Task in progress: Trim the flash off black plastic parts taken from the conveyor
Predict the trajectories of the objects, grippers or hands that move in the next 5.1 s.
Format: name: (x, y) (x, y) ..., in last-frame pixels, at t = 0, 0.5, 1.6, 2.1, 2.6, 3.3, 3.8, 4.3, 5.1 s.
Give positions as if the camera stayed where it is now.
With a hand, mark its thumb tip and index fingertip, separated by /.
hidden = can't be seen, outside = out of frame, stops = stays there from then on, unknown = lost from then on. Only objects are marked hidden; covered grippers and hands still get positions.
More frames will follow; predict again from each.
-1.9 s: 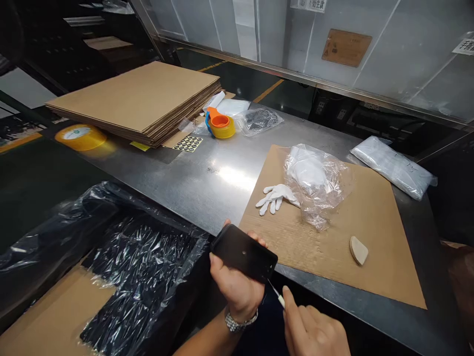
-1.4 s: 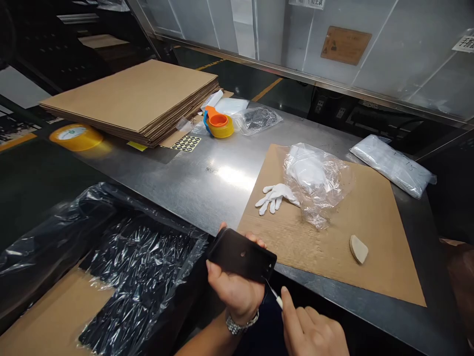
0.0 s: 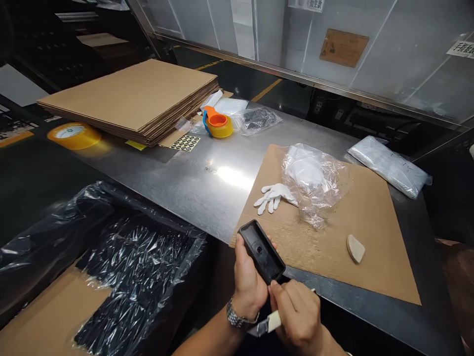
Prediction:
black rectangular plastic part: (261, 252) (265, 255) (263, 262) (263, 263) (256, 257) (257, 256) (250, 258) (255, 253) (248, 256)
cream utility knife: (273, 321) (303, 293) (299, 290) (305, 293) (293, 308) (288, 316) (298, 330) (305, 316) (281, 301)
left hand: (243, 234)/(267, 237) (247, 232)/(271, 237) (242, 243)/(262, 231) (243, 242)/(269, 243) (232, 239)/(252, 223) (232, 240)/(252, 226) (221, 254)/(235, 227) (232, 238)/(261, 236) (217, 250)/(235, 225)
right hand: (277, 293)/(269, 291) (282, 290)/(280, 281) (276, 294)/(285, 274) (290, 283)/(289, 273) (288, 308)/(291, 331) (279, 307)/(280, 331) (286, 305)/(279, 328) (297, 289)/(289, 298) (289, 310)/(282, 288)

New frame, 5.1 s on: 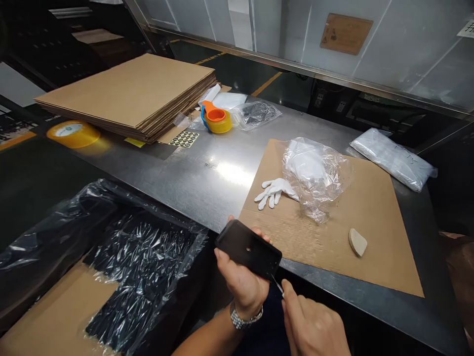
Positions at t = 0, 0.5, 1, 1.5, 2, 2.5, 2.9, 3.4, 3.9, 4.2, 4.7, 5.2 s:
black rectangular plastic part: (248, 250) (245, 252) (250, 249) (262, 248) (260, 248) (261, 249) (262, 250) (266, 252) (268, 252) (270, 252) (271, 253) (276, 248)
cream utility knife: (282, 294) (280, 293) (287, 280) (302, 281) (300, 270) (302, 285) (303, 286) (304, 287) (306, 288) (305, 283) (303, 284) (314, 317)
left hand: (217, 244)/(234, 219) (212, 251)/(228, 223) (218, 245)/(234, 221) (235, 235)/(266, 231) (237, 230)/(266, 230) (237, 230)/(267, 232) (239, 230)/(266, 228) (245, 231)/(261, 217) (250, 225)/(275, 232) (252, 225)/(276, 233) (255, 227)/(274, 225) (263, 223)/(283, 226)
right hand: (291, 302)/(283, 281) (294, 304)/(283, 283) (309, 302)/(293, 274) (292, 284)/(294, 295) (306, 275)/(297, 280) (310, 292)/(303, 272) (310, 291)/(303, 273) (312, 292)/(305, 274) (315, 292)/(306, 272) (315, 288)/(310, 285) (311, 288)/(309, 287) (305, 285)/(297, 315)

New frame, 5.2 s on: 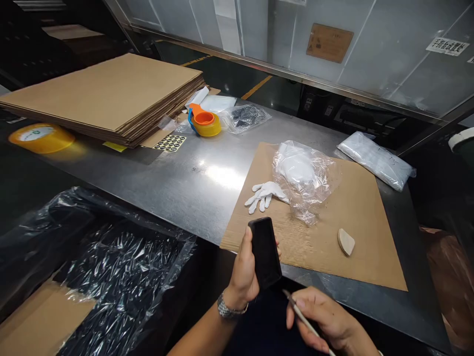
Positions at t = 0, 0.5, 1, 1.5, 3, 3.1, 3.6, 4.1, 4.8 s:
black rectangular plastic part: (265, 253) (274, 261) (277, 278) (276, 277) (289, 239) (288, 237) stops
cream utility knife: (305, 319) (315, 234) (324, 246) stops
small clear plastic bag: hidden hidden hidden hidden hidden hidden (299, 175) (306, 180) (316, 180)
left hand: (252, 228)/(272, 230) (270, 239)/(289, 252) (279, 254)/(295, 270) (274, 250)/(291, 264) (287, 220)/(283, 210) (284, 219)/(282, 210) (287, 204)/(288, 199) (310, 170)/(309, 170) (312, 172)/(314, 172)
right hand: (295, 288)/(287, 319) (307, 251)/(302, 240) (275, 286)/(270, 282) (292, 264)/(295, 233) (308, 176)/(308, 176) (302, 177)/(304, 175) (305, 178)/(304, 175) (312, 177)/(308, 177) (324, 173)/(321, 172)

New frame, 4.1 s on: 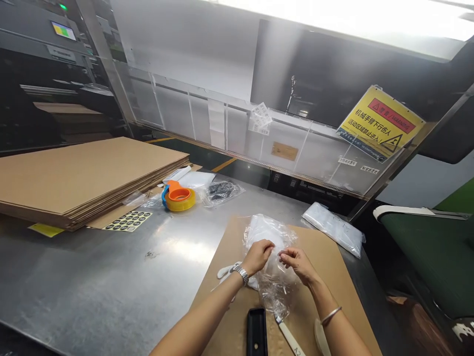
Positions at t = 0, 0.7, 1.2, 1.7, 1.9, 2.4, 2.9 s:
black rectangular plastic part: (257, 338) (257, 338) (257, 338) (257, 338) (258, 349) outside outside
small clear plastic bag: (275, 259) (284, 259) (277, 277) (259, 282) (216, 299) (209, 330) (225, 341)
left hand: (277, 248)/(276, 247) (278, 252)/(281, 251) (271, 264)/(272, 271) (243, 293)/(253, 286) (213, 311)/(222, 303) (215, 346)/(224, 343) outside
right hand: (279, 255)/(277, 254) (290, 250)/(288, 248) (284, 269)/(285, 274) (264, 300)/(257, 301) (264, 332)/(265, 332) outside outside/(248, 350)

